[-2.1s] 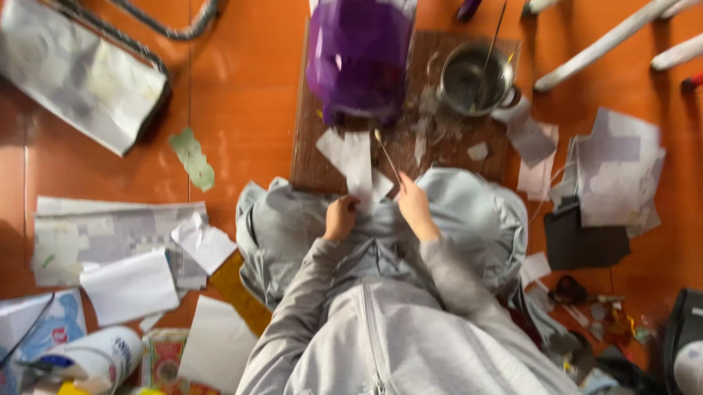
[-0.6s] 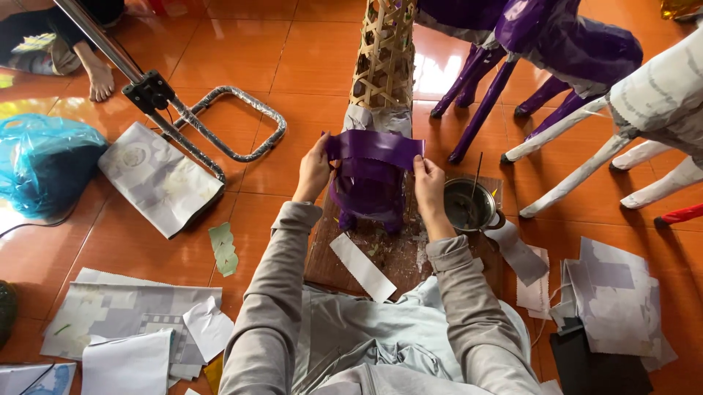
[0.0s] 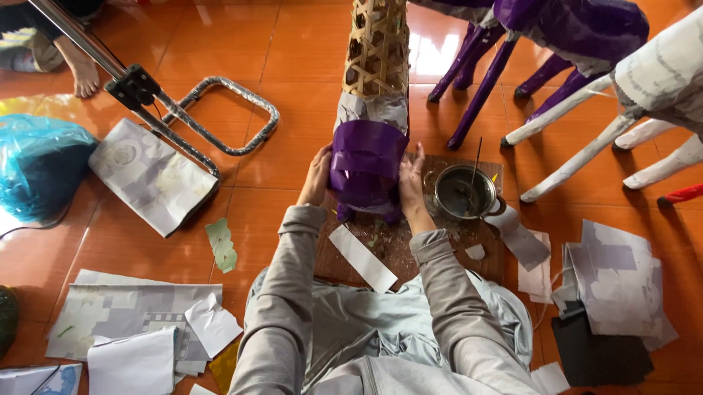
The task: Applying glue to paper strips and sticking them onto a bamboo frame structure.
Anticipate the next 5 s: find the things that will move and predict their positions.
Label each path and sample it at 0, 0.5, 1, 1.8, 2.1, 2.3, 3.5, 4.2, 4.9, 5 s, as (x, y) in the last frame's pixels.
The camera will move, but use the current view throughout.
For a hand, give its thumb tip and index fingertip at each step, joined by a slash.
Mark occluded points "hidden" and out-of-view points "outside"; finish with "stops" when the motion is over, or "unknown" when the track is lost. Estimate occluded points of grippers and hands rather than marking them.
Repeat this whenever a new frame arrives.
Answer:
purple paper strip with white back: (369, 140) (367, 143) (366, 143) (352, 142) stops
purple paper strip with white back: (362, 258) (362, 258) (362, 258) (346, 271) (358, 269) (375, 269) (368, 269) stops
thin glue brush: (467, 204) (467, 204) (467, 204) (467, 204) (467, 204) (469, 203) (376, 259) (395, 314) (378, 258) (378, 253)
left hand: (330, 153)/(338, 143) (328, 158)/(337, 142) (327, 157)/(342, 150) (349, 290)/(360, 294) (362, 291)/(365, 287) (370, 291)/(371, 288) (366, 294)/(372, 295) (355, 287)/(369, 284) stops
right hand: (406, 157)/(420, 141) (403, 163)/(406, 140) (403, 162)/(406, 140) (372, 299)/(370, 275) (398, 280)/(401, 279) (458, 230)/(464, 223) (397, 290)/(392, 274) (421, 340)/(415, 330) (393, 282)/(385, 263) (395, 281)/(392, 268)

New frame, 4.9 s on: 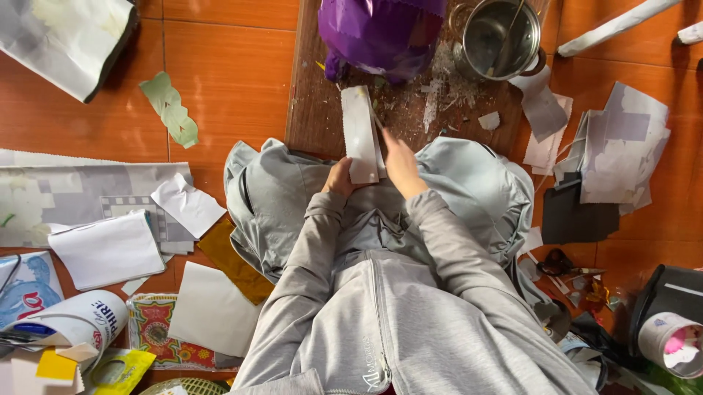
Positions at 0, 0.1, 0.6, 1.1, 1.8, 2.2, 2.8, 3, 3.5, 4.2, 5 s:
purple paper strip with white back: (359, 134) (360, 137) (353, 128) (358, 120) (396, 125) outside outside outside outside outside outside
thin glue brush: (379, 124) (378, 117) (381, 166) (498, 65) (498, 58) stops
left hand: (349, 157)/(364, 154) (350, 157)/(365, 155) (341, 146)/(356, 142) (339, 118)/(359, 118) (390, 127)/(392, 114) outside outside outside outside outside (346, 162)/(350, 160)
right hand: (392, 150)/(383, 126) (394, 149)/(391, 132) (394, 178)/(391, 165) (487, 95)/(504, 76) (407, 133)/(405, 104) outside outside outside outside outside (487, 110)/(497, 99)

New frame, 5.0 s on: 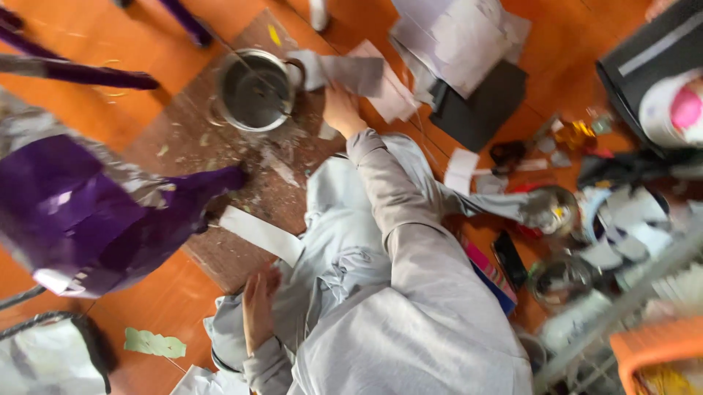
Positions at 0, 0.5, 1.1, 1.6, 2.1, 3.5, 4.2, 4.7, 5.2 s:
grey printed paper strip: (341, 74) (321, 60) (318, 158) (311, 215) (331, 210) (325, 237) (301, 240) (290, 245) (298, 242)
pale pink paper strip: hidden hidden (305, 137) (319, 143) (324, 126) (360, 60) (352, 75) (352, 75) (317, 79)
left hand: (260, 276)/(269, 265) (289, 245)/(299, 235) (297, 246)/(307, 228) (320, 237)/(314, 216) (326, 243)/(328, 237) (315, 267)/(323, 256) (282, 259)/(275, 242) (274, 256)/(271, 235) (285, 260)/(280, 241)
right hand: (330, 105)/(328, 88) (316, 103)/(304, 85) (313, 192)/(308, 185) (321, 215)/(326, 206) (333, 159)/(328, 148) (375, 92)/(382, 80) (414, 97)/(417, 87) (394, 157)/(392, 138) (329, 96)/(327, 83)

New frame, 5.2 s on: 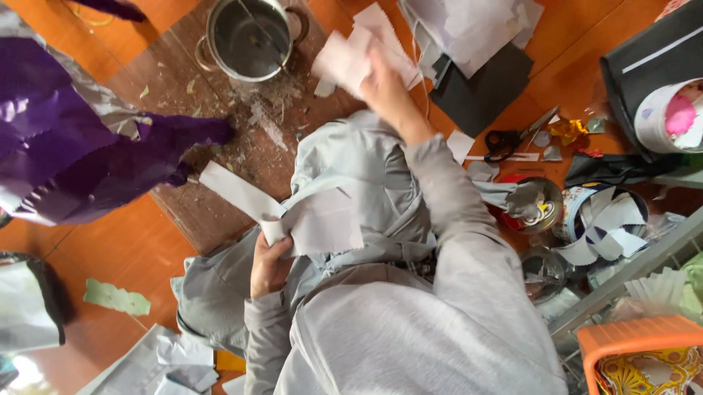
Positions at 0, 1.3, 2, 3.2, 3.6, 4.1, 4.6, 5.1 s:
grey printed paper strip: (316, 222) (292, 199) (242, 214) (259, 215) (262, 218) (259, 212) (254, 226) (281, 241)
small grey paper offcut: hidden hidden hidden hidden (226, 221) (197, 233) stops
black-handled scissors: (514, 138) (502, 113) (267, 279) (265, 268) (272, 250) (471, 123) (468, 118) (431, 196)
pale pink paper strip: (344, 64) (368, 94) stops
left hand: (290, 239)/(286, 220) (263, 222)/(261, 209) (228, 244)/(219, 226) (260, 224)/(248, 223) (270, 222)/(259, 217) (261, 220)/(259, 215) (259, 235)/(244, 230) (265, 247)/(270, 233)
right hand: (360, 81)/(361, 68) (488, 134)/(512, 107) (320, 284)/(304, 248) (303, 270)/(293, 240) (312, 229)/(308, 215) (483, 128)/(486, 110) (467, 105)/(469, 92) (312, 82)/(313, 54)

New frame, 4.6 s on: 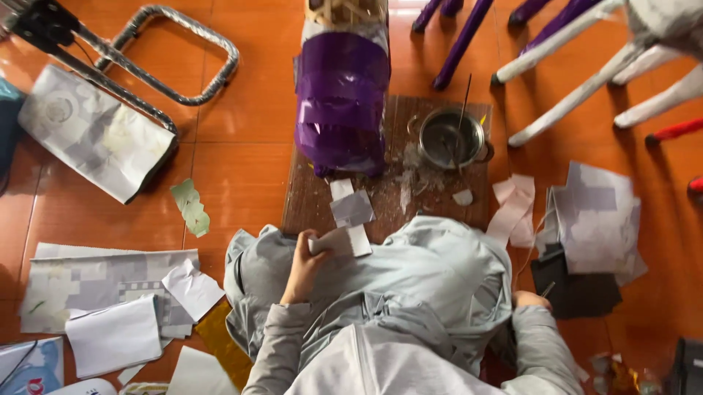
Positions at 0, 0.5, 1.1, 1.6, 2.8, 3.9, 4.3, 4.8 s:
thin glue brush: (454, 157) (444, 170) (390, 225) (327, 265) (336, 274) (367, 233) (341, 258) (342, 263)
grey printed paper strip: (333, 242) (339, 269) (338, 238) (331, 242) (330, 238) (341, 248) stops
black-handled scissors: (542, 296) (510, 327) stops
left hand: (331, 252)/(323, 239) (326, 264)/(336, 257) (322, 246)/(324, 227) (294, 240)/(323, 226) (308, 249)/(322, 228) (326, 260)/(338, 229) (297, 241)/(343, 225) (300, 241)/(343, 228)
right hand: (528, 288)/(533, 280) (441, 188)/(455, 174) (425, 259)/(416, 256) (386, 289)/(381, 278) (389, 304)/(381, 293) (399, 267)/(394, 255) (378, 297)/(372, 280) (385, 292)/(376, 278)

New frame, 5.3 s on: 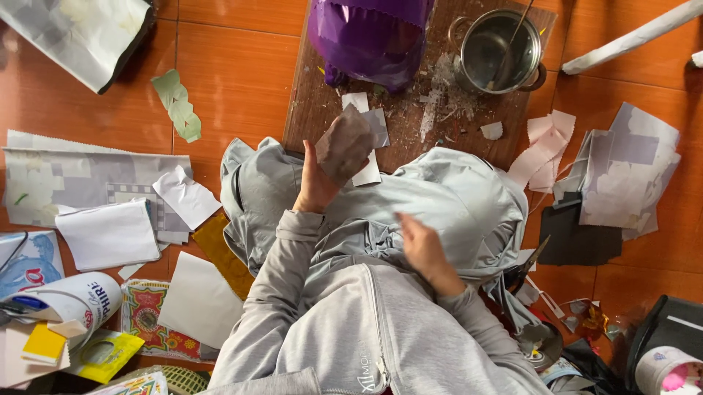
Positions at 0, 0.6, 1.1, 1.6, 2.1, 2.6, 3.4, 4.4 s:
thin glue brush: (443, 128) (523, 69) (541, 56) stops
grey printed paper strip: (345, 145) (361, 136) (405, 159) (548, 8) outside outside outside outside
left hand: (301, 138)/(345, 122) (313, 126)/(353, 112) (354, 113)/(405, 125) (388, 95)/(417, 82) outside outside outside outside
right hand: (403, 223)/(401, 209) (513, 99)/(524, 85) (429, 133)/(415, 124) (560, 17)/outside outside outside outside outside

